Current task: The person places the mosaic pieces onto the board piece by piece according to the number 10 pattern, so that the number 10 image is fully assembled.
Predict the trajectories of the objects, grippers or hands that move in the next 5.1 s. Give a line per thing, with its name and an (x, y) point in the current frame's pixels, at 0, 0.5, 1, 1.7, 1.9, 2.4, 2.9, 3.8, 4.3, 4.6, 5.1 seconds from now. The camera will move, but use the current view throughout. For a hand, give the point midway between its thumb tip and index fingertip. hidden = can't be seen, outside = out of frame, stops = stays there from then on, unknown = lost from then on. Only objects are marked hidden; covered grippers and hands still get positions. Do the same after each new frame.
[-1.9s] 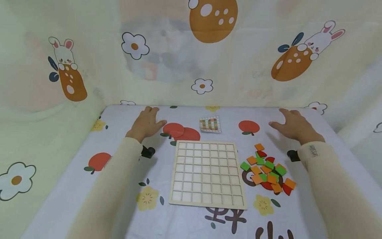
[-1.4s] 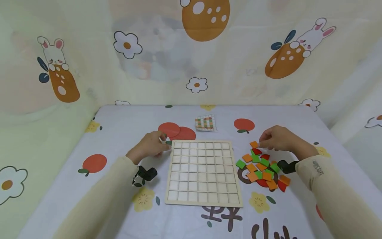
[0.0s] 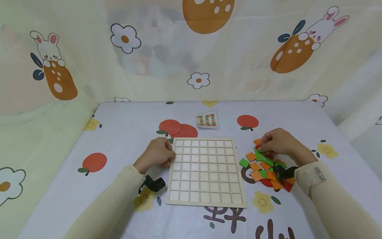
red quarter-circle tile: (258, 147) (261, 149) (262, 153) (232, 143) (226, 146) (222, 147) stops
right hand: (262, 148) (264, 145) (264, 151) (238, 140) (233, 142) (229, 143) (228, 144) (236, 141) (259, 141) (259, 141) (256, 134)

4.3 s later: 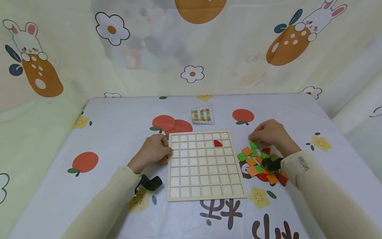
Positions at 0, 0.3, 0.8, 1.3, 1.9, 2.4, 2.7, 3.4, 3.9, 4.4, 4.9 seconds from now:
orange square tile: hidden hidden (247, 133) (227, 137) (215, 141) (211, 142) stops
right hand: (255, 136) (255, 136) (252, 129) (233, 134) (222, 137) (219, 138) (217, 139) (217, 139) (216, 143) (219, 138) (250, 138)

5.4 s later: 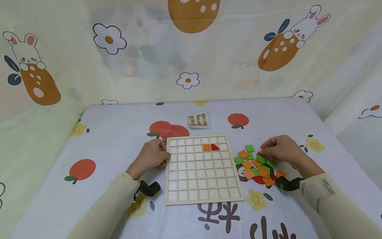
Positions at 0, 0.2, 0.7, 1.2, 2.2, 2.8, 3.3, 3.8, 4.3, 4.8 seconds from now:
red quarter-circle tile: (260, 154) (260, 154) (260, 154) (260, 154) (259, 150) (214, 144) (200, 145) (198, 148) stops
right hand: (263, 150) (265, 153) (265, 155) (265, 155) (263, 147) (221, 140) (207, 139) (205, 142) (204, 142) (231, 133)

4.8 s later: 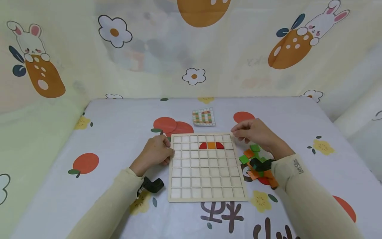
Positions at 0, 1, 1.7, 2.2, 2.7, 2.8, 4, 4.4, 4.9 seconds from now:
green square tile: (255, 148) (251, 146) (231, 148) (222, 152) stops
green square tile: (244, 159) (244, 159) (244, 159) (244, 159) (244, 159) (244, 159) (243, 160) (242, 158) (214, 153)
right hand: (237, 133) (254, 143) (237, 144) (229, 148) (228, 149) (228, 149) (248, 161) (245, 155) (222, 148)

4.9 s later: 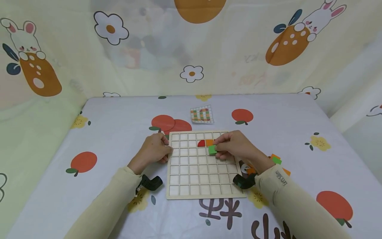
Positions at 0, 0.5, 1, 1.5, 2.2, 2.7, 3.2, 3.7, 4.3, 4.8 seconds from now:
green square tile: (213, 150) (204, 149) stops
orange square tile: (244, 149) (244, 149) (244, 149) (244, 149) (244, 149) (242, 148) (231, 151) (222, 157) stops
right hand: (220, 146) (211, 146) (209, 146) (209, 147) (241, 142) (246, 147) (238, 146) (228, 152) stops

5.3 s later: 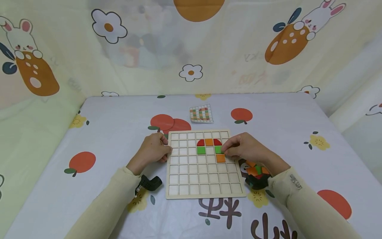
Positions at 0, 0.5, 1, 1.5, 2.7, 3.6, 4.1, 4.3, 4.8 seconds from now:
orange square tile: (251, 162) (251, 162) (251, 162) (248, 163) (222, 155) (204, 157) stops
right hand: (230, 150) (255, 147) (255, 151) (252, 162) (228, 151) (211, 153) (211, 154) (210, 154) (217, 150)

